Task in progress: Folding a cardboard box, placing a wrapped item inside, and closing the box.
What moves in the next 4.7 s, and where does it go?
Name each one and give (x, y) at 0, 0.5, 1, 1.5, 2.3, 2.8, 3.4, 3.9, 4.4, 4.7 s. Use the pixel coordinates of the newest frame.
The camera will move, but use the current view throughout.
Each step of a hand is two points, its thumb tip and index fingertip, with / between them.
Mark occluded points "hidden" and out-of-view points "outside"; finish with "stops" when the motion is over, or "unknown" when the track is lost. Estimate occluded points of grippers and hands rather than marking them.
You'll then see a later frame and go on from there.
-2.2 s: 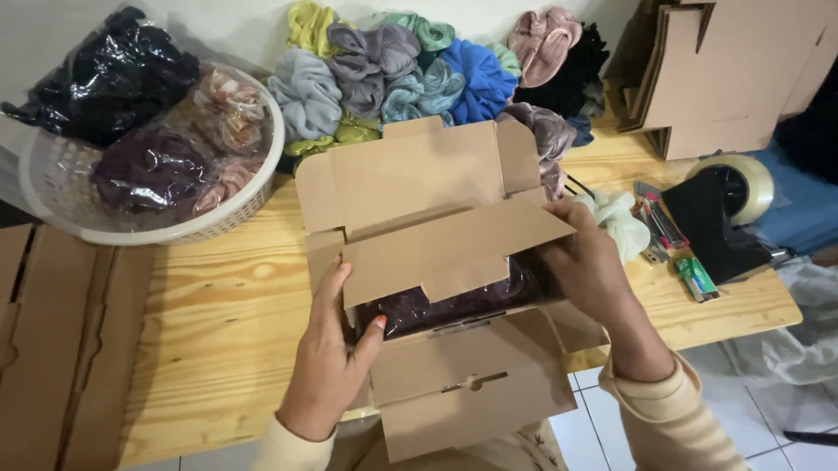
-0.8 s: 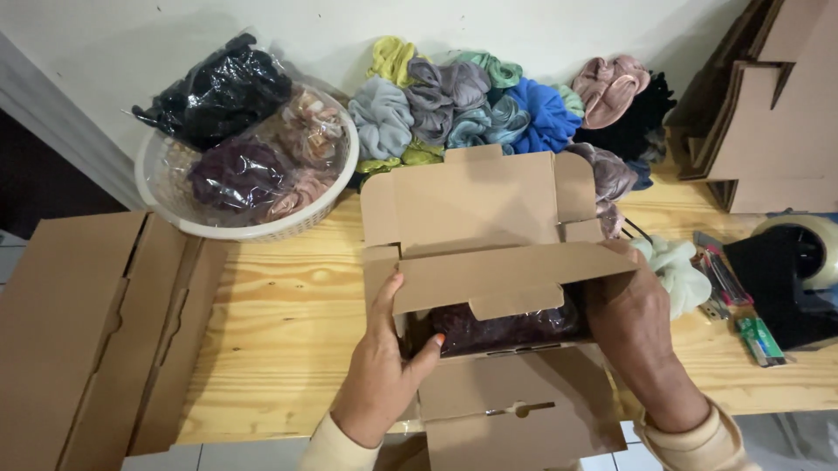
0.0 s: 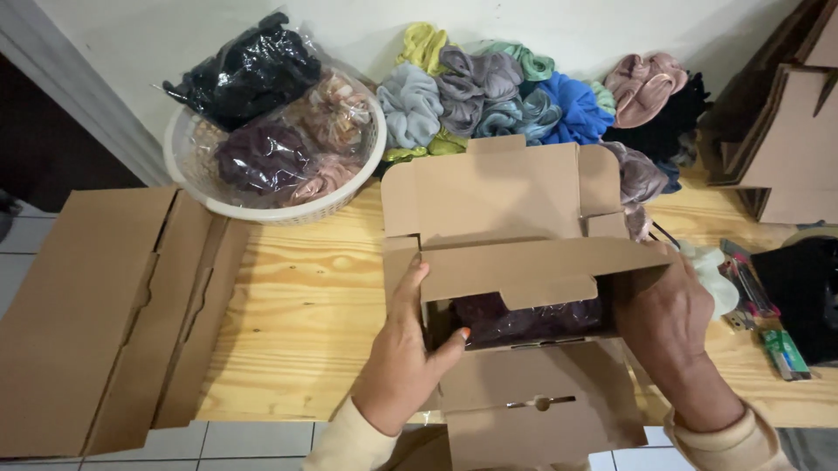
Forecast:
brown cardboard mailer box: (530, 284) (534, 280) (534, 287) (540, 290) (529, 289) (530, 288) (529, 273) (528, 264) stops
left hand: (461, 333)/(422, 264) (464, 330)/(428, 264) (467, 331)/(437, 268) (464, 332)/(437, 270) (460, 324)/(438, 262) (463, 334)/(428, 274) (467, 325)/(476, 311) (463, 318)/(473, 302) (463, 314)/(475, 298) (473, 311)/(482, 297)
right hand: (622, 273)/(633, 263) (623, 272)/(629, 269) (617, 292)/(641, 292) (631, 318)/(634, 257) (572, 335)/(578, 307) (565, 335)/(578, 323) (534, 309)/(540, 300) (530, 299)/(536, 290) (531, 297)/(532, 298) (530, 301)/(528, 304)

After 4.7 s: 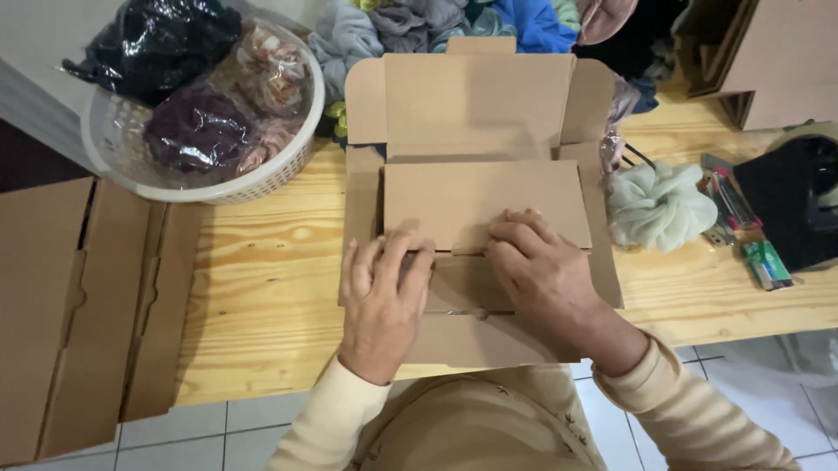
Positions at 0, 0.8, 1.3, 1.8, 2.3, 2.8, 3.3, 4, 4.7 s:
brown cardboard mailer box: (483, 208) (485, 208) (483, 205) (482, 203) (489, 203) (488, 203) (476, 216) (488, 191) outside
left hand: (428, 265)/(436, 250) (433, 270)/(462, 242) (433, 261)/(439, 244) (428, 260)/(433, 242) (428, 260)/(432, 240) (430, 261)/(418, 221) (388, 228)/(368, 191) (384, 241)/(347, 182) outside
right hand: (488, 247)/(486, 250) (497, 255)/(488, 249) (481, 255)/(477, 250) (471, 240)/(483, 249) (495, 252)/(484, 248) (490, 281)/(484, 222) (547, 224)/(571, 174) (570, 201)/(583, 138) (148, 171)/(66, 84)

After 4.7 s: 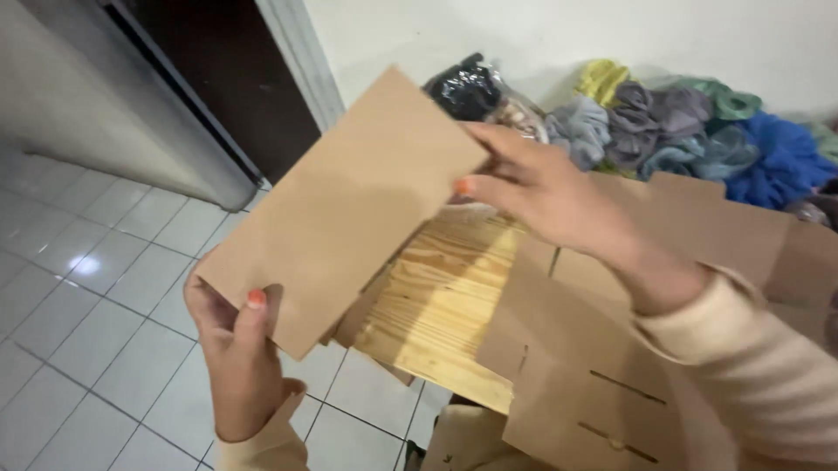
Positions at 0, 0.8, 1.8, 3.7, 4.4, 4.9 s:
brown cardboard mailer box: (343, 209) (278, 232) (296, 222) (321, 213) stops
left hand: (260, 290)/(230, 257) (239, 326)/(198, 295) (338, 335)/(236, 303) (397, 371)/(371, 334) (473, 202)/(468, 180) (455, 110)/(442, 77)
right hand: (467, 183)/(446, 126) (356, 169)/(352, 146) (353, 173)/(362, 142) outside (706, 381)/(698, 372) (729, 318)/(714, 308)

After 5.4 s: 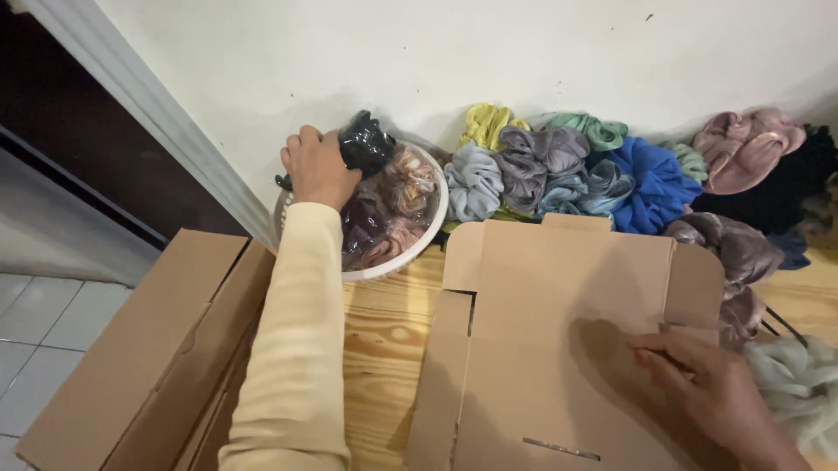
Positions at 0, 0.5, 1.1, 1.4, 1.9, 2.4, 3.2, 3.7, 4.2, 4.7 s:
brown cardboard mailer box: (566, 360) (566, 360) (566, 360) (566, 360) (566, 360) (553, 409) (559, 385) (552, 399) (561, 394) (553, 384)
black fabric item in clear plastic wrap: (351, 147) (362, 118) (585, 379) (560, 359) (546, 384) (552, 422) (571, 437) (574, 418) (600, 423) (600, 423)
left hand: (358, 172)/(329, 133) (380, 162)/(336, 108) (587, 420)/(570, 295) (569, 361)/(549, 302) (548, 409)/(544, 354) outside (516, 431)/(516, 428) (516, 419)/(509, 391) outside outside
right hand: (647, 359)/(632, 346) (657, 357)/(645, 341) (570, 439)/(571, 351) (597, 412)/(703, 298) (587, 441)/(557, 367) (562, 449)/(531, 397) (601, 451)/(584, 401) outside outside/(564, 470) outside

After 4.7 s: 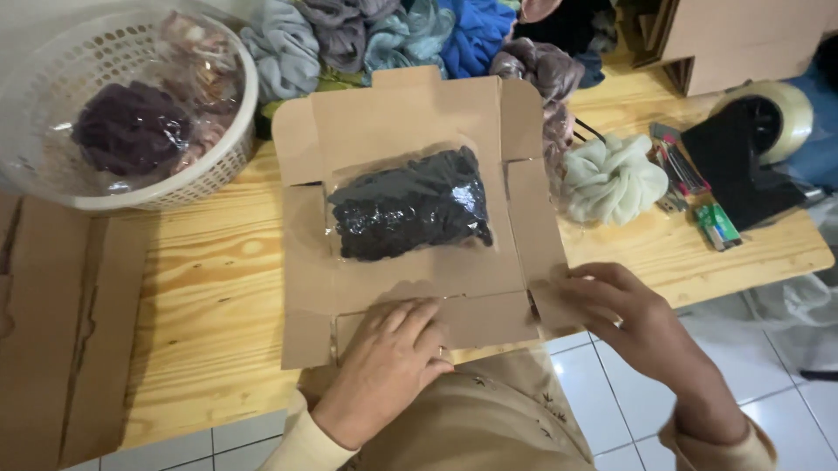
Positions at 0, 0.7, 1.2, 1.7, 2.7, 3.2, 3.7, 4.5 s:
brown cardboard mailer box: (419, 235) (418, 238) (417, 238) (418, 243) (409, 253) (407, 247) (398, 239) (397, 238)
left hand: (450, 370)/(442, 328) (462, 364)/(455, 309) (463, 362)/(460, 299) (468, 351)/(457, 313) (458, 337)/(484, 308) (460, 354)/(469, 283) (444, 338)/(440, 275) (270, 377)/(296, 348)
right hand: (587, 310)/(566, 284) (559, 279)/(553, 273) (557, 273)/(556, 271) (567, 273)/(568, 273) (552, 299)/(532, 298) (529, 345)/(506, 281) (494, 326)/(474, 280) (450, 350)/(436, 291)

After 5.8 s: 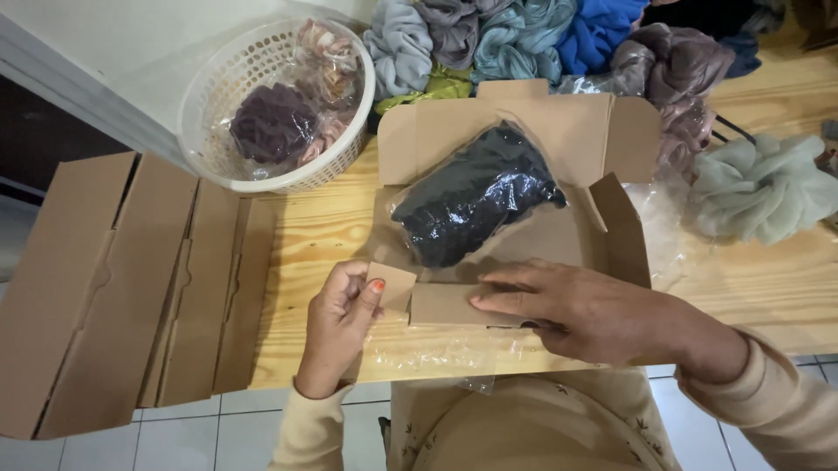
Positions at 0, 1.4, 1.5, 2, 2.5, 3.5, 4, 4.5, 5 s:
brown cardboard mailer box: (504, 216) (509, 218) (512, 218) (515, 219) (524, 219) (525, 205) (523, 215) stops
black fabric item in clear plastic wrap: (474, 196) (474, 196) (474, 196) (474, 196) (474, 196) (499, 216) (542, 264) (546, 256) (520, 262)
left hand: (378, 284)/(376, 284) (421, 346)/(414, 298) (449, 363)/(436, 303) (469, 337)/(453, 291) (471, 352)/(443, 269) (470, 327)/(447, 302) (476, 326)/(455, 324) (495, 329)/(472, 259) (446, 282)/(419, 225)
right hand: (535, 323)/(470, 298) (535, 334)/(486, 285) (535, 329)/(486, 287) (521, 351)/(478, 282) (503, 342)/(436, 285) (527, 257)/(509, 202) (574, 295)/(540, 212) (606, 250)/(601, 194) (549, 258)/(557, 201)

